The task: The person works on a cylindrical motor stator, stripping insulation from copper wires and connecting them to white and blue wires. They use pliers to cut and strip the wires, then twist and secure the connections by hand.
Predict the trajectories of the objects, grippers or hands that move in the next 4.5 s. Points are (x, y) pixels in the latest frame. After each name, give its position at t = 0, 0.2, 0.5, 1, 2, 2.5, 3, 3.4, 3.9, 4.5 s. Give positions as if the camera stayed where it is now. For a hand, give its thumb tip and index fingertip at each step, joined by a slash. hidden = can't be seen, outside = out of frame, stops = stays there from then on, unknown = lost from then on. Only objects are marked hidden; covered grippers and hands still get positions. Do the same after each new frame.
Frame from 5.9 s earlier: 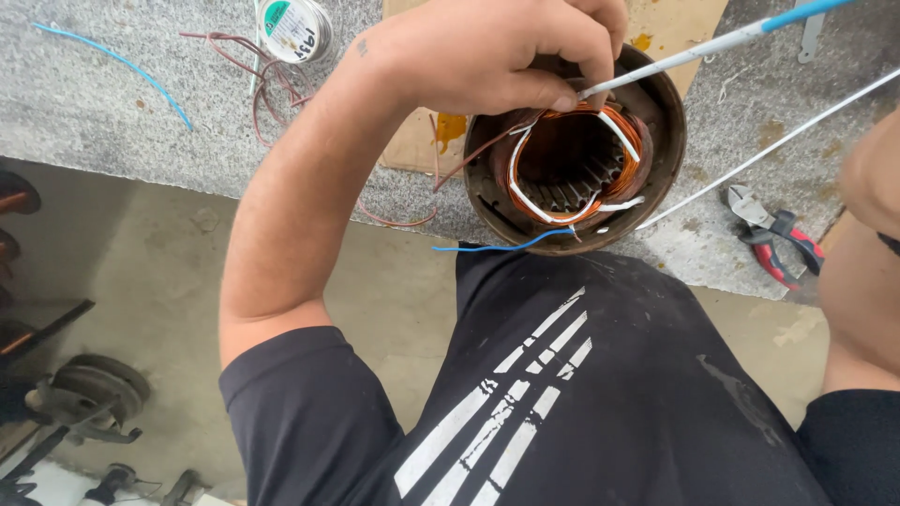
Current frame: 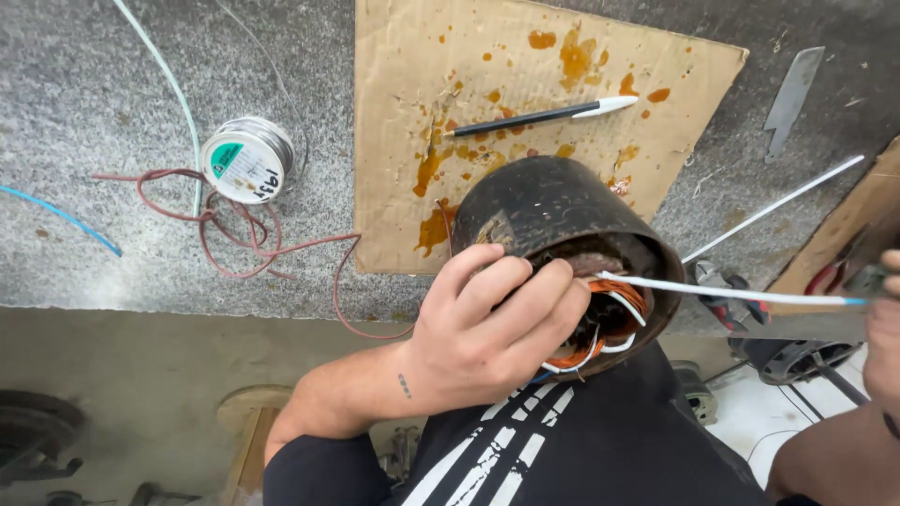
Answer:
black cylindrical motor stator: (565, 264) (564, 254) (550, 246) (557, 235) (559, 314) (553, 326) (539, 361) (548, 329) (547, 324) (534, 320)
blue wire with white sleeve: (731, 292) (676, 320) (620, 283) (604, 276) (692, 326) (706, 340) (811, 356) (757, 312) (641, 287) (627, 290)
left hand: (565, 301)/(576, 289) (567, 297)/(575, 288) (565, 301)/(579, 282) (566, 299)/(588, 279) (623, 249)/(619, 267) (618, 262)/(635, 282) (622, 274)/(620, 273) (625, 271)/(631, 270) (594, 241)/(593, 248) (602, 255)/(599, 237)
right hand: (870, 291)/(864, 261) (750, 325)/(781, 296) (645, 302)/(648, 264) (630, 301)/(625, 278) (727, 357)/(725, 317) (753, 379)/(751, 343) (815, 351)/(782, 350) (779, 333)/(775, 302) (650, 295)/(655, 275) (635, 297)/(635, 279)

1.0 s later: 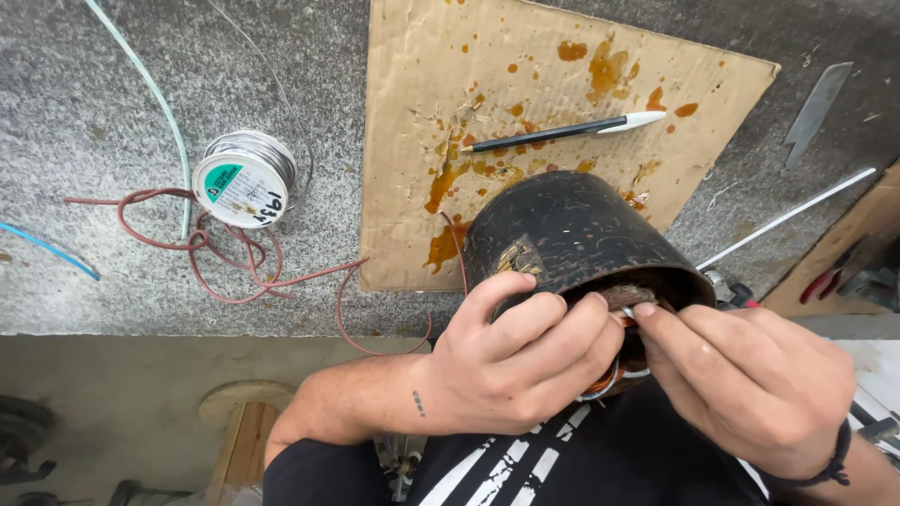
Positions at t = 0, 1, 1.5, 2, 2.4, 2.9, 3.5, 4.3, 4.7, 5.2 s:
black cylindrical motor stator: (585, 274) (574, 341) (567, 352) (552, 386) (562, 355) (568, 361) (554, 356) (550, 279) (541, 249) (543, 247)
blue wire with white sleeve: (629, 312) (702, 347) (712, 356) (804, 363) (760, 327) (658, 315) (644, 319) (654, 322) hidden hidden
left hand: (598, 347)/(616, 320) (642, 277)/(636, 295) (635, 289)/(653, 310) (638, 300)/(638, 301) (643, 298)/(651, 301) (620, 277)/(620, 286) (627, 291)/(626, 274) (615, 281)/(618, 278) (603, 281)/(622, 280) (605, 288)/(633, 281)
right hand: (650, 332)/(646, 309) (737, 379)/(737, 340) (758, 396)/(758, 362) (808, 359)/(775, 356) (782, 348)/(779, 318) (667, 323)/(673, 303) (653, 326)/(653, 308) (660, 335)/(662, 310) (668, 335)/(677, 313) (683, 351)/(697, 325)

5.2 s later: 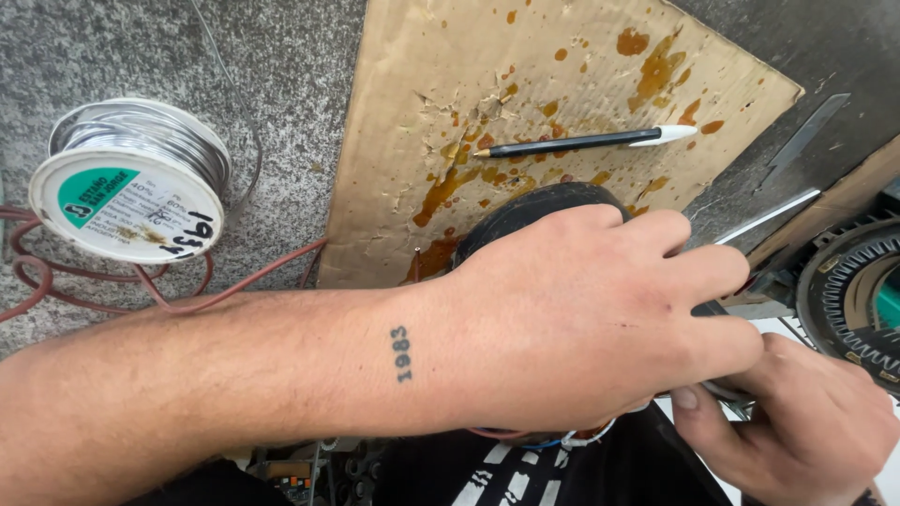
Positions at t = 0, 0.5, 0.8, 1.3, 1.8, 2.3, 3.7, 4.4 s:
black cylindrical motor stator: (584, 288) (590, 293) (588, 297) (583, 296) (588, 294) (591, 294) (578, 253) (587, 244)
left hand: (664, 348)/(710, 351) (662, 345)/(728, 355) (662, 347)/(707, 353) (672, 351)/(722, 353) (664, 343)/(697, 358) (667, 339)/(696, 357) (716, 368)/(670, 386) (713, 374)/(664, 387)
right hand: (688, 383)/(701, 355) (689, 385)/(689, 371) (695, 369)/(710, 352) (691, 373)/(719, 355) (711, 372)/(720, 374) (728, 392)/(728, 363) (696, 377)/(718, 356) (708, 358)/(708, 345)

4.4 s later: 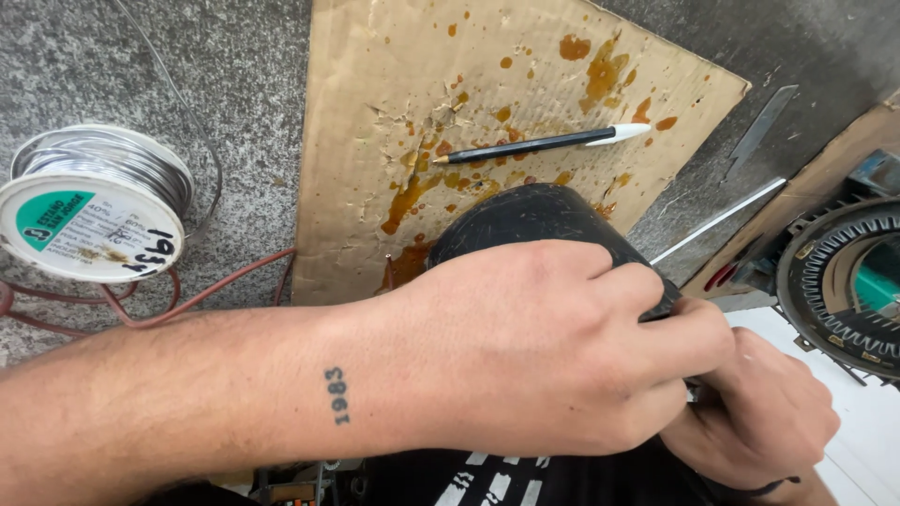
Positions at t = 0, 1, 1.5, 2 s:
black cylindrical motor stator: (541, 246) (562, 241) stops
left hand: (660, 361)/(620, 377) (652, 337)/(607, 369) (644, 331)/(598, 374) (650, 325)/(607, 369)
right hand: (673, 349)/(672, 336) (663, 373)/(663, 350) (651, 370)/(660, 359) (664, 374)/(663, 364)

